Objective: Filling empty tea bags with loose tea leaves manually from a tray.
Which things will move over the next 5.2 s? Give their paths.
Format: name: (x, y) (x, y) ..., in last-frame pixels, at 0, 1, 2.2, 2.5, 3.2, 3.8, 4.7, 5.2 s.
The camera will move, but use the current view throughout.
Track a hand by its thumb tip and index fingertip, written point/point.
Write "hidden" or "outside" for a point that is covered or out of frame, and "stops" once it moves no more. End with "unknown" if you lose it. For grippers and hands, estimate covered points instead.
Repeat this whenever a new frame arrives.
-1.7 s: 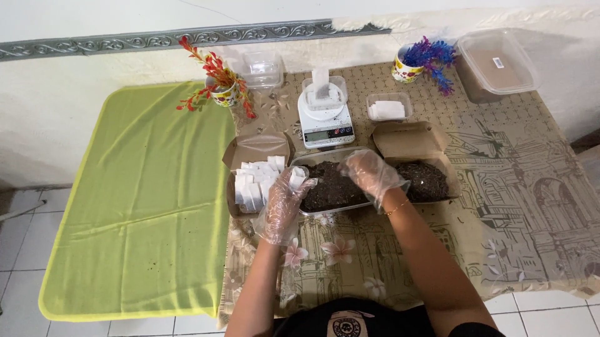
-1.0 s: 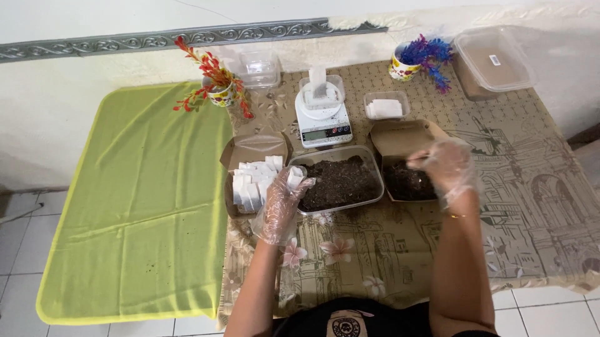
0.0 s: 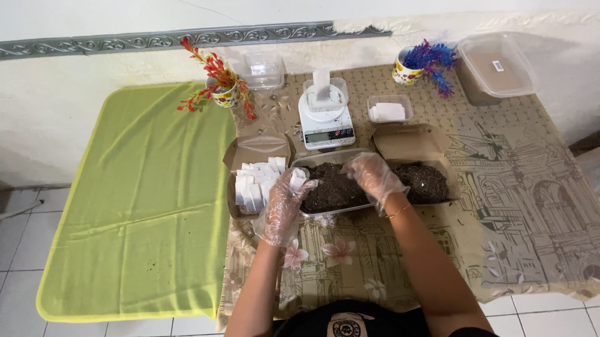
small metal spoon: hidden (385, 161) (347, 173) (350, 171) (380, 161) (363, 167) (345, 173) hidden
right hand: (343, 171)/(341, 174) (379, 166)/(377, 159) (352, 177)/(346, 175) (358, 176)/(350, 171) (383, 181)/(371, 152) (349, 183)/(341, 176) (350, 176)/(349, 177) (328, 173)/(327, 171)

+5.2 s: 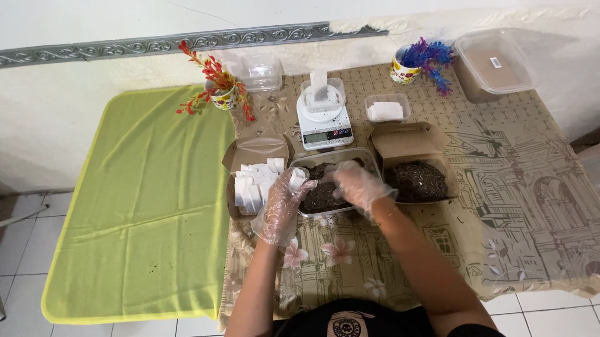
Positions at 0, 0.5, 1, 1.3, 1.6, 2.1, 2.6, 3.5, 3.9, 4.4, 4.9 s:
white paper tea bag: (297, 179) (298, 179) (297, 178) (296, 179) (297, 178) (320, 178) (327, 183) (318, 174) (298, 170) (288, 171) (280, 171)
left hand: (315, 182)/(299, 171) (318, 180)/(303, 169) (323, 180)/(307, 169) (322, 181)/(306, 170) (324, 182)/(308, 170) (339, 191)/(325, 178) (343, 188)/(329, 175) (337, 186)/(330, 174) (319, 175)/(315, 170) (302, 173)/(296, 169) (299, 168)/(293, 166)
right hand: (327, 175)/(326, 173) (352, 176)/(346, 170) (323, 201)/(330, 197) (324, 203)/(332, 194) (314, 191)/(317, 193) (352, 178)/(348, 170) (330, 173)/(327, 163) (341, 176)/(345, 175) (351, 184)/(350, 179) (326, 176)/(326, 172) (331, 175)/(328, 172)

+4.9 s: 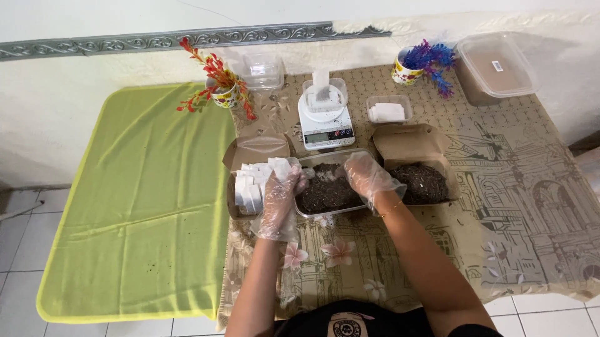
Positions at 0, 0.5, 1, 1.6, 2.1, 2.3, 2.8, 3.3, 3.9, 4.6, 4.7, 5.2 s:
white paper tea bag: (282, 169) (281, 168) (282, 169) (284, 169) (286, 170) (287, 169) (288, 169) (288, 169) (287, 169) (287, 170) (287, 169) (301, 170)
small metal spoon: hidden hidden hidden (418, 170) hidden hidden hidden hidden hidden hidden hidden (338, 187)
left hand: (301, 167)/(295, 164) (300, 164)/(293, 160) (302, 165)/(294, 161) (310, 166)/(295, 161) (303, 172)/(293, 167) (307, 172)/(298, 167) (313, 170)/(306, 167) (310, 168)/(303, 165) (309, 170)/(301, 164) (308, 173)/(299, 166) (308, 173)/(299, 166) (317, 172)/(310, 162)
right hand: (333, 175)/(329, 172) (319, 182)/(315, 178) (334, 177)/(332, 175) (426, 167)/(424, 160) (344, 183)/(339, 187) (349, 177)/(349, 182) (326, 179)/(319, 185) (342, 167)/(331, 174) (361, 177)/(354, 179) (326, 188)/(321, 191) (321, 190)/(318, 192) (340, 194)/(334, 188)

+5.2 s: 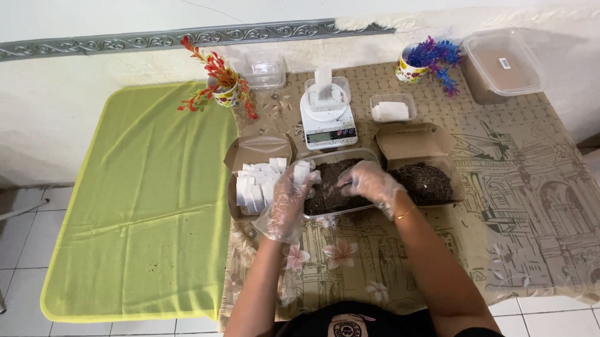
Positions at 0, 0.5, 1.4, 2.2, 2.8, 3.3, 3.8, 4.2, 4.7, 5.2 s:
white paper tea bag: (301, 172) (314, 177) (327, 180) (322, 176) (330, 183) (330, 182) (324, 182) (327, 181) (325, 189) (327, 189)
small metal spoon: (339, 188) (346, 179) (335, 167) (343, 180) hidden hidden hidden hidden hidden hidden
left hand: (318, 174)/(311, 164) (340, 175)/(329, 174) (350, 186)/(336, 169) (335, 180)/(336, 175) (339, 194)/(346, 192) (336, 186)/(344, 188) (340, 196)/(336, 191) (343, 196)/(335, 180) (350, 208)/(349, 174) (357, 213)/(345, 183)
right hand: (342, 196)/(336, 189) (349, 185)/(344, 177) (331, 170)/(325, 161) (347, 180)/(349, 177) (327, 173)/(331, 168) (339, 167)/(339, 168) (328, 171)/(332, 167) (330, 172)/(336, 172) (326, 173)/(332, 171) (329, 172)/(330, 162)

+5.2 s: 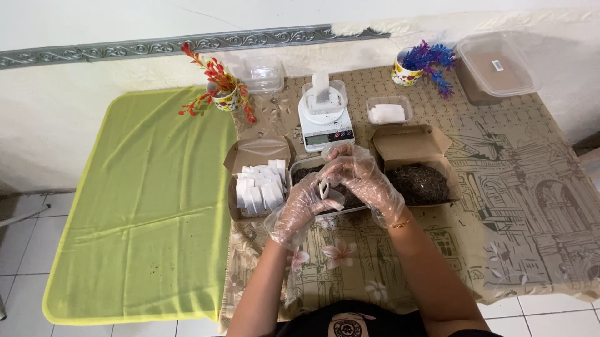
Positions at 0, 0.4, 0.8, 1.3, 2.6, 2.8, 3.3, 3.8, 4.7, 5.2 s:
white paper tea bag: (323, 188) (314, 183) (296, 173) stops
small metal spoon: hidden hidden hidden hidden hidden hidden (393, 164) (373, 166) (339, 170) (341, 170)
left hand: (353, 212)/(341, 182) (343, 197)/(327, 180) (319, 175)/(305, 166) (315, 174)/(303, 163) (315, 175)/(302, 160) (315, 175)/(303, 162) stops
right hand: (325, 172)/(327, 163) (335, 165)/(336, 165) (344, 180)/(340, 173) (341, 184)/(338, 186) (323, 186)/(323, 189) (326, 175)/(324, 178) (395, 167)/(393, 168) (380, 170)/(384, 171) (349, 172)/(342, 167) (332, 183)/(333, 188)

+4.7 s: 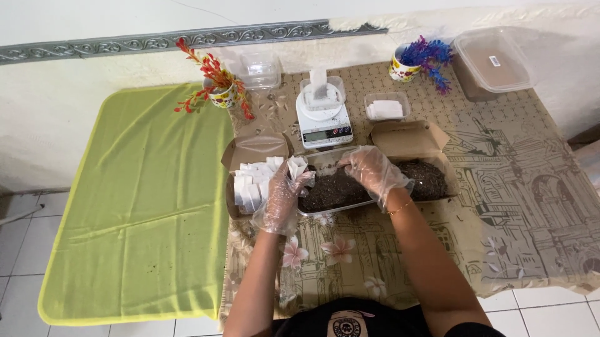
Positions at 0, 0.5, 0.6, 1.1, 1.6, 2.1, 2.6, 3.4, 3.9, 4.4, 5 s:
white paper tea bag: (296, 168) (298, 168) (298, 169) (298, 168) (299, 168) (298, 168) (296, 165) (298, 168) (302, 171) (323, 175) (323, 176)
left hand: (313, 171)/(302, 161) (313, 171)/(302, 161) (314, 170)/(302, 160) (317, 172)/(305, 160) (317, 172)/(306, 162) (316, 172)/(306, 162) (317, 170)/(305, 160) (314, 171)/(304, 159) (327, 176)/(315, 165) (339, 187)/(324, 171) (337, 180)/(325, 167)
right hand: (347, 168)/(340, 163) (331, 179)/(332, 184) (322, 181)/(325, 188) (349, 166)/(344, 163) (349, 183)/(353, 181) (326, 174)/(319, 175) (336, 178)/(335, 183) (317, 198)/(318, 178) (318, 193)/(325, 195) (340, 169)/(338, 162) (333, 162)/(325, 156)

